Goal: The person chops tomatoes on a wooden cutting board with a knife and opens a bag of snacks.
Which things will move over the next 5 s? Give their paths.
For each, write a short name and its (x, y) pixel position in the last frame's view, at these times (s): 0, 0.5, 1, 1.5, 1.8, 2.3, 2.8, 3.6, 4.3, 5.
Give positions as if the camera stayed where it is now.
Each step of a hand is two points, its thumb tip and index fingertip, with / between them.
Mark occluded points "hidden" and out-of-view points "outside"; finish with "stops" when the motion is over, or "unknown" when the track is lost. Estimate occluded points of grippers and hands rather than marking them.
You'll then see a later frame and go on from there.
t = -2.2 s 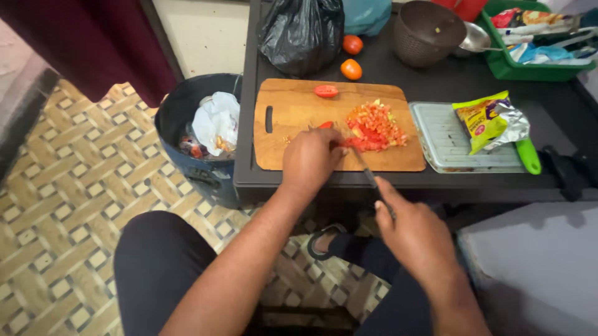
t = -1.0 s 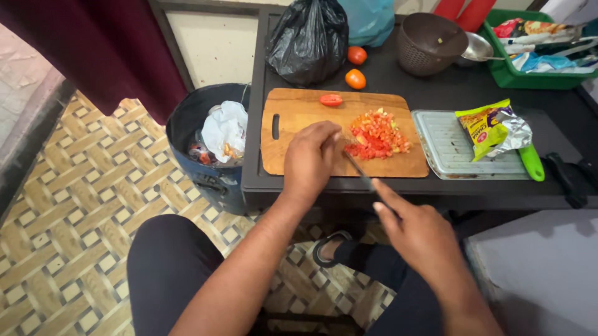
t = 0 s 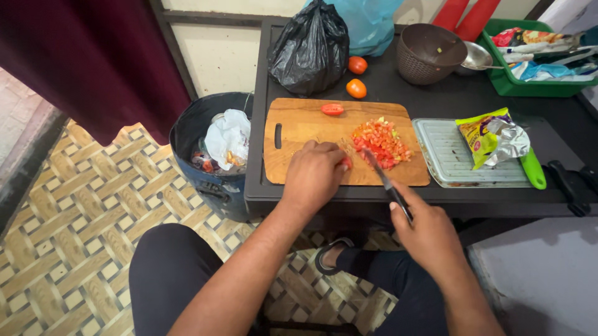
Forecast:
black-handled kitchen knife: (388, 186) (367, 183) (362, 178) (364, 181) (358, 175) (361, 182) (370, 190) (354, 174) (392, 198) (378, 186)
red tomato wedge: (346, 163) (348, 162) (346, 161) (345, 156) (347, 158) (347, 156) (346, 159) (345, 153) (351, 157) (358, 162)
left hand: (345, 166)/(343, 159) (348, 166)/(346, 158) (349, 166)/(344, 162) (348, 165)/(342, 161) (345, 166)/(343, 162) (343, 163)/(340, 162) (342, 166)/(338, 166) (338, 163)/(340, 158) (350, 161)/(355, 153) (357, 165)/(357, 156)
right hand: (392, 206)/(394, 181) (374, 209)/(376, 182) (367, 204)/(367, 177) (371, 210)/(371, 183) (362, 202)/(362, 174) (366, 209)/(365, 180) (378, 224)/(376, 193) (358, 197)/(360, 171) (399, 228)/(403, 196) (383, 216)/(386, 187)

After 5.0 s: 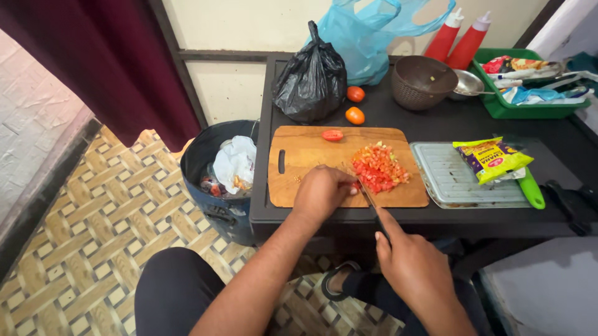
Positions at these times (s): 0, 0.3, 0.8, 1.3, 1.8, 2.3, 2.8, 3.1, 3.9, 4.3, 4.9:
black-handled kitchen knife: (374, 209) (361, 192) (379, 213) (353, 192) (376, 211) (355, 197) (376, 212) (363, 210) (373, 214) (354, 201) (369, 206)
red tomato wedge: (355, 186) (354, 186) (354, 183) (347, 188) (345, 181) (347, 188) (347, 182) (347, 187) (347, 182) (343, 184) (346, 177)
left hand: (354, 189)/(354, 180) (353, 189)/(353, 182) (352, 188)/(349, 180) (346, 191)/(346, 183) (348, 187)/(345, 178) (345, 190)/(345, 185) (347, 191)/(343, 184) (344, 189)/(345, 185) stops
right hand: (379, 238)/(381, 210) (365, 216)/(368, 191) (387, 244)/(387, 213) (361, 218)/(362, 192) (385, 238)/(385, 210) (361, 221)/(363, 195) (386, 243)/(385, 214) (374, 241)/(373, 211) (382, 241)/(381, 212) (360, 226)/(361, 200) (377, 233)/(377, 204)

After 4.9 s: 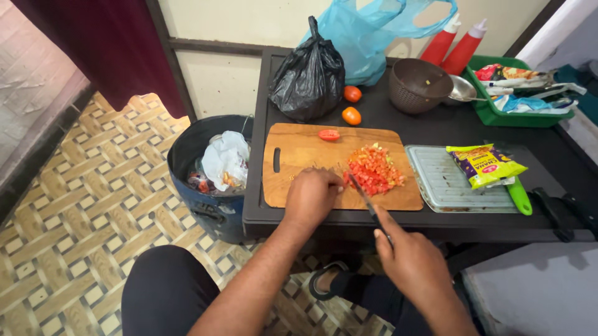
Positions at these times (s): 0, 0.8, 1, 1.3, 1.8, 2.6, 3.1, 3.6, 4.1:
black-handled kitchen knife: (370, 207) (375, 215) (368, 211) (377, 194) (406, 199) (437, 167) (423, 171) stops
yellow snack packet: (486, 165) (486, 165) (486, 165) (486, 165) (486, 165) (486, 165) (486, 165) (489, 165) (472, 225)
left hand: (340, 187)/(341, 184) (340, 182)/(339, 179) (336, 172)/(338, 170) (330, 167)/(333, 162) (335, 169)/(337, 165) (336, 169)/(338, 164) (338, 169)/(340, 163) (376, 236)/(382, 231) (411, 239)/(436, 249)
right hand: (377, 235)/(377, 205) (384, 244)/(381, 212) (376, 235)/(376, 210) (387, 212)/(387, 192) (420, 213)/(420, 199) (437, 179)/(442, 171) (465, 176)/(481, 169) (495, 172)/(506, 164) (489, 257)/(482, 236)

